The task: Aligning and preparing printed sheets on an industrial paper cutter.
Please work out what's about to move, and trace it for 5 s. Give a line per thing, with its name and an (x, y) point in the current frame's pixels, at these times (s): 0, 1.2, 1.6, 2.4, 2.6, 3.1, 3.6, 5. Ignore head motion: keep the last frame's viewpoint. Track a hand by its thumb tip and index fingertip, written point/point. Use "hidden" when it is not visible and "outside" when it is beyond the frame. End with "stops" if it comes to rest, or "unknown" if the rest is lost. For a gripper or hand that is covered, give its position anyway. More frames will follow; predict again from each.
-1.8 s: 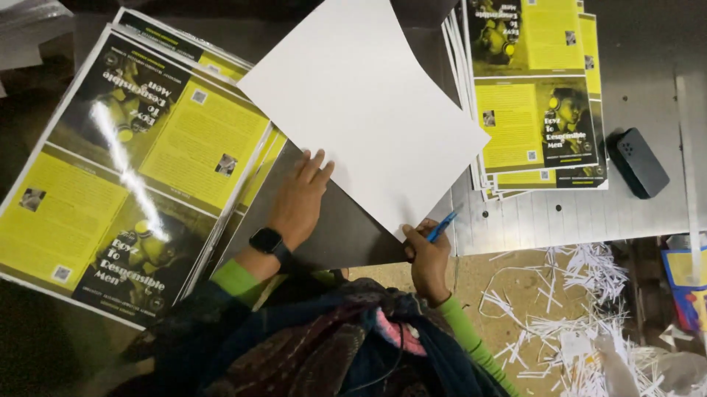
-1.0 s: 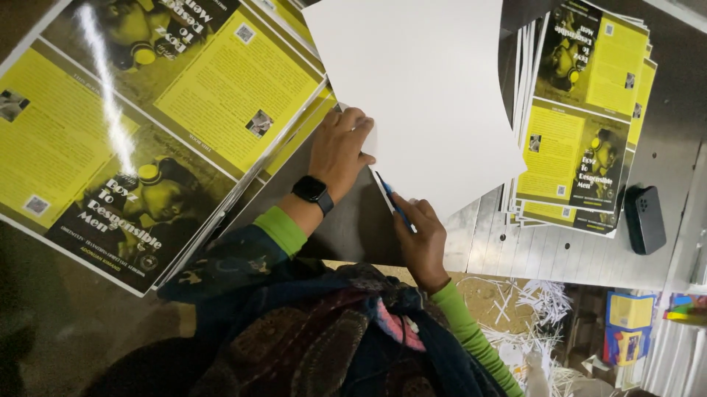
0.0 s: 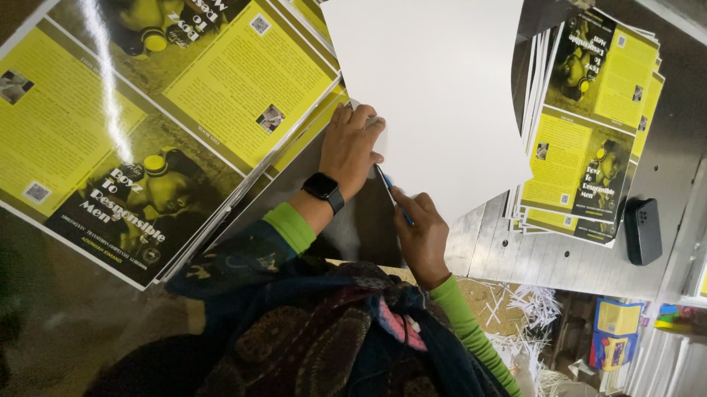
blue utility knife: (395, 196) (407, 232) (412, 250) (433, 275) (456, 256) (424, 241) (458, 248) (592, 227)
yellow and black printed sheet with white back: (429, 94) (430, 113) (427, 118) (423, 121) (426, 112) (430, 103) (442, 107) (562, 117)
left hand: (380, 157)/(381, 123) (397, 200)/(380, 129) (396, 204)/(379, 127) (396, 205)/(377, 127) (397, 198)/(379, 125) (355, 131)/(330, 99) (395, 163)/(392, 147) (343, 215)/(338, 214)
right hand: (399, 207)/(392, 191) (410, 248)/(407, 236) (417, 264)/(411, 252) (434, 291)/(436, 278) (453, 269)/(456, 259) (420, 250)/(422, 236) (432, 253)/(440, 246) (563, 206)/(571, 211)

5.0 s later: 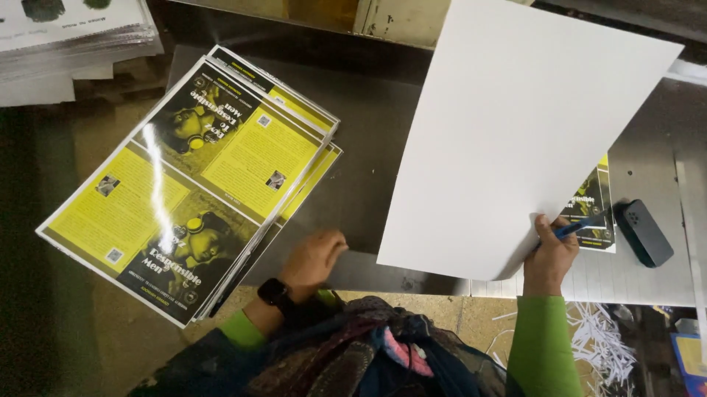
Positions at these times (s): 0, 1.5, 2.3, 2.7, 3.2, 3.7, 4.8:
blue utility knife: (572, 227) (385, 224) (377, 225) (385, 244) (394, 262) (487, 273) (504, 293)
yellow and black printed sheet with white back: (514, 143) (413, 167) (411, 163) (411, 166) (407, 167) (404, 172) (480, 175)
left hand: (347, 248)/(343, 248) (347, 209)/(364, 199) (348, 206)/(368, 193) (351, 205)/(368, 194) (365, 205)/(364, 193) (376, 230)/(368, 185) (394, 235)/(394, 237)
right hand: (541, 214)/(550, 217) (387, 237)/(388, 221) (379, 235)/(376, 218) (386, 252)/(384, 236) (395, 277)/(395, 256) (471, 270)/(480, 259) (494, 267)/(506, 273)

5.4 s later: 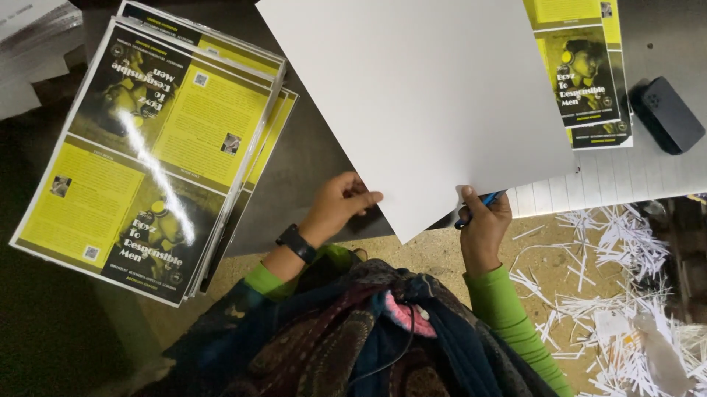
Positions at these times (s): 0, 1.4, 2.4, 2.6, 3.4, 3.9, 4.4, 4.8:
blue utility knife: (479, 207) (475, 183) (492, 223) (504, 227) (616, 252) (533, 264) (542, 253) (602, 259)
yellow and black printed sheet with white back: (425, 94) (433, 65) (459, 84) (469, 95) (463, 186) (464, 165) (412, 149) (431, 94)
left hand: (376, 195)/(366, 187) (14, 227)/outside (331, 134)/(325, 131) (306, 109)/(302, 105) (245, 119)/(331, 123) (368, 170)/(350, 158) (369, 185)/(356, 155) (356, 151)/(346, 152)
right hand: (466, 186)/(479, 186) (461, 163)/(473, 169) (479, 204)/(484, 215) (487, 212)/(491, 214) (576, 243)/(582, 230) (517, 238)/(509, 243) (504, 244)/(526, 234) (588, 232)/(622, 217)

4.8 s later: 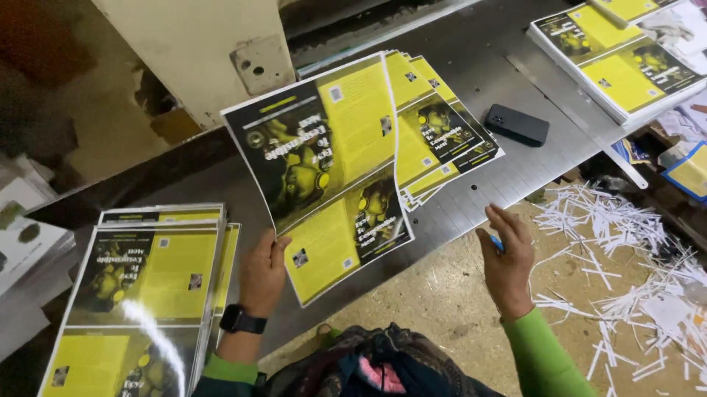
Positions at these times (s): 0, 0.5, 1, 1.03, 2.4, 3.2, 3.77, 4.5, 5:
blue utility knife: (497, 243) (542, 259) (519, 230) (505, 222) (332, 236) (459, 310) (436, 271) (378, 249) (378, 249)
yellow and black printed sheet with white back: (331, 182) (404, 235) (472, 146) (463, 139) (397, 117) stops
yellow and black printed sheet with white back: (133, 325) (133, 325) (132, 318) (133, 320) (142, 332) (96, 346) (143, 289) (238, 252) (246, 240)
left hand: (288, 242)/(283, 247) (272, 247)/(278, 208) (215, 321)/(173, 298) (217, 321)/(175, 299) (206, 356)/(207, 339) (111, 376)/(126, 350) (58, 293)/(57, 269) (194, 219)/(195, 214) (215, 190)/(219, 173)
right hand: (479, 227)/(485, 206) (512, 251)/(512, 238) (500, 220)/(501, 221) (488, 211)/(492, 214) (325, 249)/(323, 247) (482, 307)/(464, 302) (428, 273)/(423, 250) (353, 258)/(357, 256) (354, 264)/(362, 263)

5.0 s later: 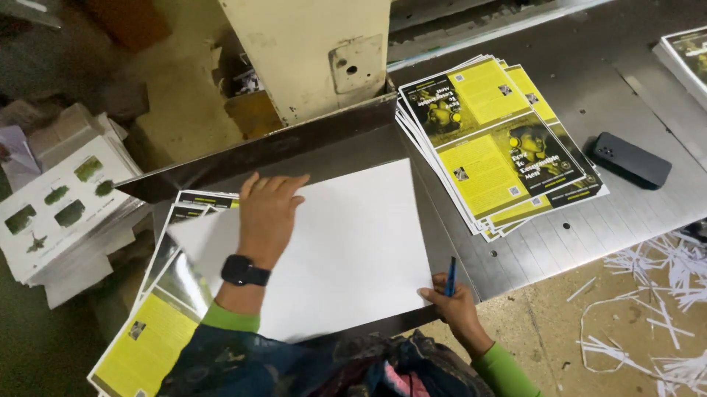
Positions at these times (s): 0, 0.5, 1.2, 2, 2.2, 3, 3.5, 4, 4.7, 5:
blue utility knife: (451, 278) (409, 319) (441, 250) (431, 247) (434, 249) (453, 264) (460, 250) (449, 227) (529, 311) (456, 303)
yellow and black printed sheet with white back: (326, 254) (336, 240) (311, 237) (304, 238) (305, 237) (302, 239) (304, 239) (308, 243) (323, 262) (327, 264)
left hand: (301, 196)/(308, 180) (396, 261)/(407, 238) (403, 276)/(416, 250) (404, 276)/(417, 251) (404, 280)/(417, 254) (405, 280)/(419, 255) (403, 281)/(420, 256) (405, 304)/(419, 264) (409, 339)/(422, 312) (406, 342)/(423, 314)
right hand: (422, 289)/(431, 289) (381, 339)/(408, 344) (446, 262)/(440, 245) (438, 255)/(428, 245) (442, 258)/(433, 248) (465, 275)/(456, 265) (463, 261)/(464, 252) (438, 249)/(452, 244) (518, 328)/(518, 321) (443, 311)/(451, 313)

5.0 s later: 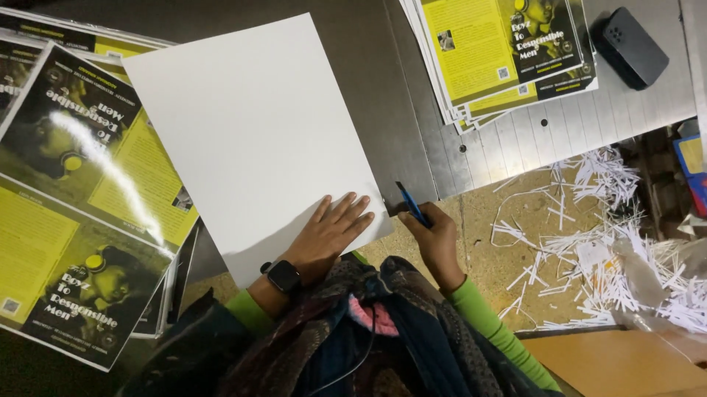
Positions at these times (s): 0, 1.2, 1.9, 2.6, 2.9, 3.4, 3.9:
blue utility knife: (412, 205) (403, 183) (398, 183) (457, 219) (400, 232) (425, 229) (431, 157)
yellow and black printed sheet with white back: (260, 152) (257, 150) (259, 155) (276, 169) (275, 164) (306, 164) (301, 164)
left hand: (351, 242)/(374, 216) (337, 242)/(366, 223) (324, 254)/(362, 230) (328, 254)/(362, 238) (316, 185)/(335, 153) (296, 69)/(290, 33) (337, 129)/(330, 62)
right hand: (397, 214)/(404, 216) (386, 202)/(397, 201) (386, 202)/(396, 201) (452, 227)/(453, 232) (384, 247)/(385, 236) (409, 243)/(412, 235) (431, 175)/(433, 148)

